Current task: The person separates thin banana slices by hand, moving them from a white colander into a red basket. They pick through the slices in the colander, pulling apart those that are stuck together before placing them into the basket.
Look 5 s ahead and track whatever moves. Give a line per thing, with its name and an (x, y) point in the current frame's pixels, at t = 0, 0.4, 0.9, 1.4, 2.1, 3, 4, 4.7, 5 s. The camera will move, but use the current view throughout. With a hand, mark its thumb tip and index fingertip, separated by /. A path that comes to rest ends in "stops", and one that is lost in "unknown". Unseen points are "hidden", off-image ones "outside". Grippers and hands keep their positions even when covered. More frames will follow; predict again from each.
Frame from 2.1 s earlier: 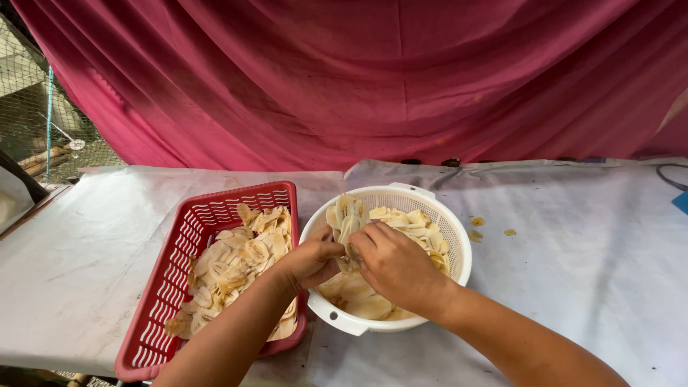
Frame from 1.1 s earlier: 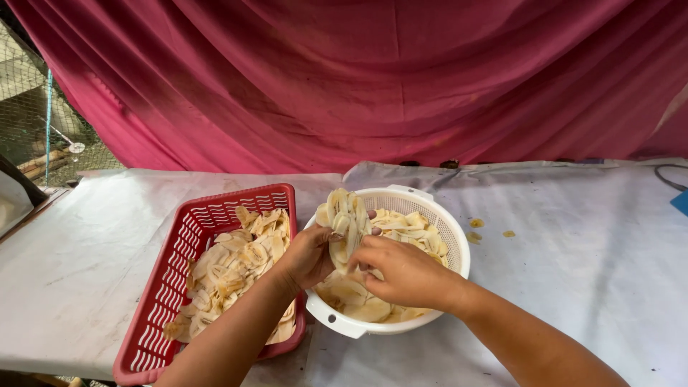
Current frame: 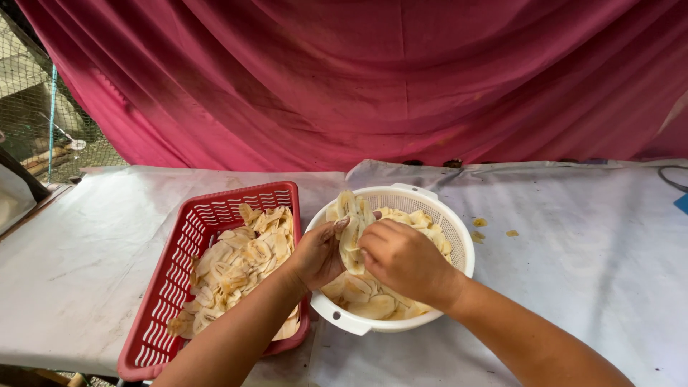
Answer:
clump of thin banana slices: (351, 228) (355, 231) (355, 230) (350, 225) (360, 233) (353, 228) (341, 217) (359, 234) (359, 233)
left hand: (344, 219)/(370, 215) (342, 214)/(372, 207) (341, 214)/(369, 210) (340, 213)/(369, 208) (347, 221)/(373, 215) (343, 220)/(359, 208) (337, 219)/(346, 202) (350, 231)/(370, 224) (351, 232)/(371, 220)
right hand: (366, 252)/(364, 246) (415, 202)/(411, 199) (376, 245)/(373, 233) (367, 262)/(355, 244) (404, 217)/(401, 208) (382, 266)/(385, 256) (377, 277)/(376, 268) (370, 243)/(373, 226) (370, 243)/(374, 225)

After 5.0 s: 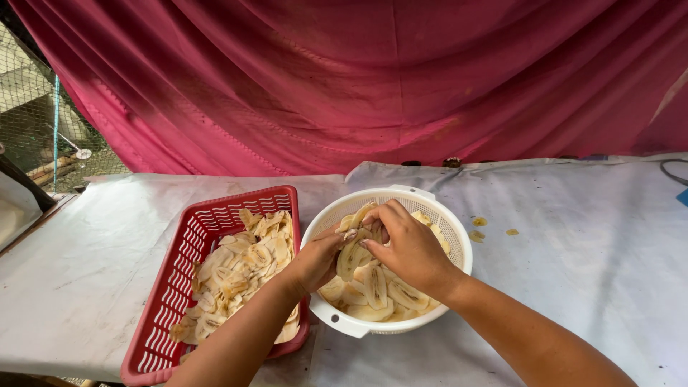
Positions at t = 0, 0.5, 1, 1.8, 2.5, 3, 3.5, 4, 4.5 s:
clump of thin banana slices: (355, 236) (355, 237) (347, 224) (351, 240) (345, 227) (354, 249) (357, 249) (365, 256) (364, 256)
left hand: (347, 235)/(367, 223) (346, 234)/(366, 223) (333, 215)/(355, 208) (344, 247)/(362, 226) (339, 243)/(348, 219) (350, 264)/(366, 235) (352, 271)/(369, 245) (352, 276)/(377, 246) (351, 270)/(373, 241)
right hand: (364, 246)/(368, 228) (362, 244)/(368, 233) (356, 273)/(357, 266) (370, 252)/(356, 235) (401, 239)/(388, 234) (369, 256)/(355, 236) (371, 257)/(361, 241) (384, 234)/(377, 220) (383, 245)/(380, 227)

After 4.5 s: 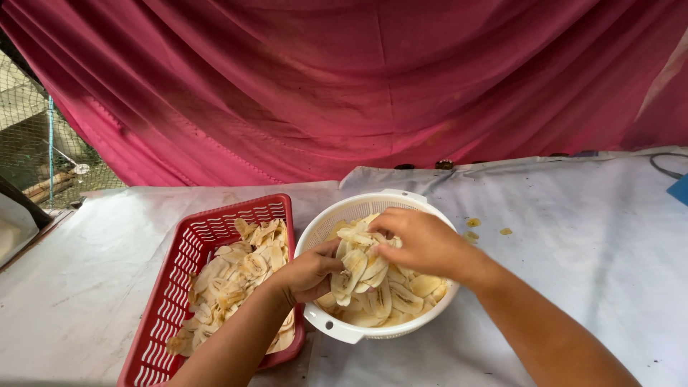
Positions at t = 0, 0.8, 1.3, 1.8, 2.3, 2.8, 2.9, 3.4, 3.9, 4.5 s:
clump of thin banana slices: (358, 258) (353, 239) (349, 251) (349, 252) (345, 233) (345, 239) (345, 240) (347, 245) (342, 231) (361, 255)
left hand: (345, 272)/(368, 243) (340, 232)/(357, 226) (345, 242)/(362, 235) (344, 248)/(363, 235) (329, 224)/(345, 215) (338, 231)/(353, 220) (338, 232)/(354, 223) (344, 238)/(359, 226) (337, 229)/(353, 220) (352, 260)/(362, 229)
right hand: (376, 246)/(372, 229) (388, 241)/(393, 238) (362, 257)/(358, 240) (362, 261)/(362, 253) (402, 267)/(400, 263) (357, 249)/(356, 233) (354, 251)/(356, 234) (357, 252)/(359, 243) (358, 266)/(359, 257) (366, 232)/(372, 226)

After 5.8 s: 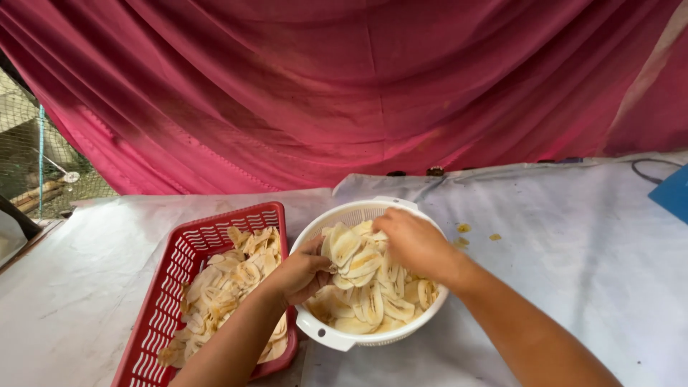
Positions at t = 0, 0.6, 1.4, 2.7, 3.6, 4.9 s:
clump of thin banana slices: (354, 254) (346, 259) (342, 243) (341, 250) (347, 262) (357, 277)
left hand: (334, 263)/(346, 237) (336, 265)/(348, 237) (326, 245)/(332, 226) (335, 248)/(341, 228) (343, 268)/(352, 240) (348, 275)/(362, 248)
right hand: (389, 246)/(371, 236) (354, 245)/(352, 238) (378, 236)/(376, 231) (365, 252)/(352, 241) (361, 258)/(346, 246) (372, 209)/(368, 198)

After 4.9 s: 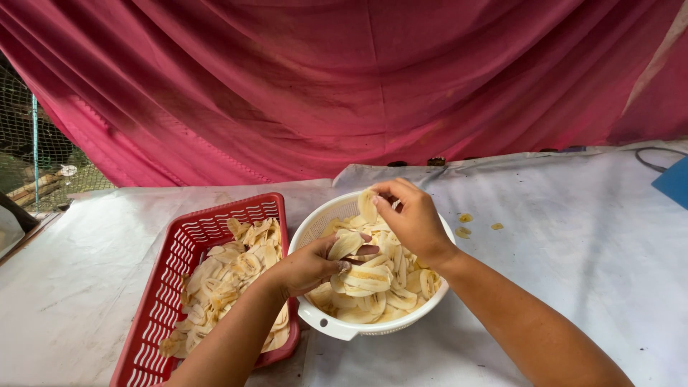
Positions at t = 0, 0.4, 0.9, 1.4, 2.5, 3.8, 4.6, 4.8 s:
clump of thin banana slices: (359, 269) (359, 270) (359, 272) (358, 271) (357, 256) (360, 252) (361, 249) (357, 243)
left hand: (350, 267)/(363, 240) (349, 272)/(366, 254) (348, 272)/(366, 259) (348, 270)/(365, 261) (336, 256)/(355, 225) (343, 249)/(357, 239) (345, 244)/(356, 213) (339, 240)/(350, 210)
right hand: (375, 200)/(371, 189) (355, 233)/(352, 225) (361, 246)/(363, 246) (365, 240)/(366, 240) (385, 199)/(384, 200) (371, 217)/(373, 218) (381, 205)/(378, 212) (387, 198)/(383, 203)

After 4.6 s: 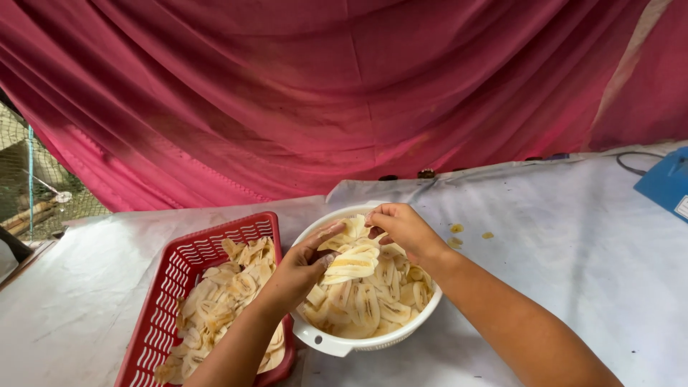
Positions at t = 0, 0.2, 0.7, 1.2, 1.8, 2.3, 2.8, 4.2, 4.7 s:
clump of thin banana slices: (350, 261) (346, 256) (338, 253) (337, 258) (335, 230) (338, 236) (335, 229) (320, 234) (328, 240)
left hand: (334, 257)/(344, 226) (329, 254)/(339, 223) (317, 250)/(327, 226) (319, 245)/(321, 212) (315, 234)/(330, 230) (337, 248)/(347, 241) (318, 237)/(330, 228) (314, 235)/(319, 226) (311, 235)/(324, 228)
right hand: (369, 217)/(366, 224) (375, 210)/(371, 215) (375, 201)/(372, 205) (347, 256)/(336, 236) (352, 234)/(352, 216) (347, 254)/(343, 230) (366, 224)/(364, 208) (342, 268)/(339, 263) (366, 280)/(355, 271)

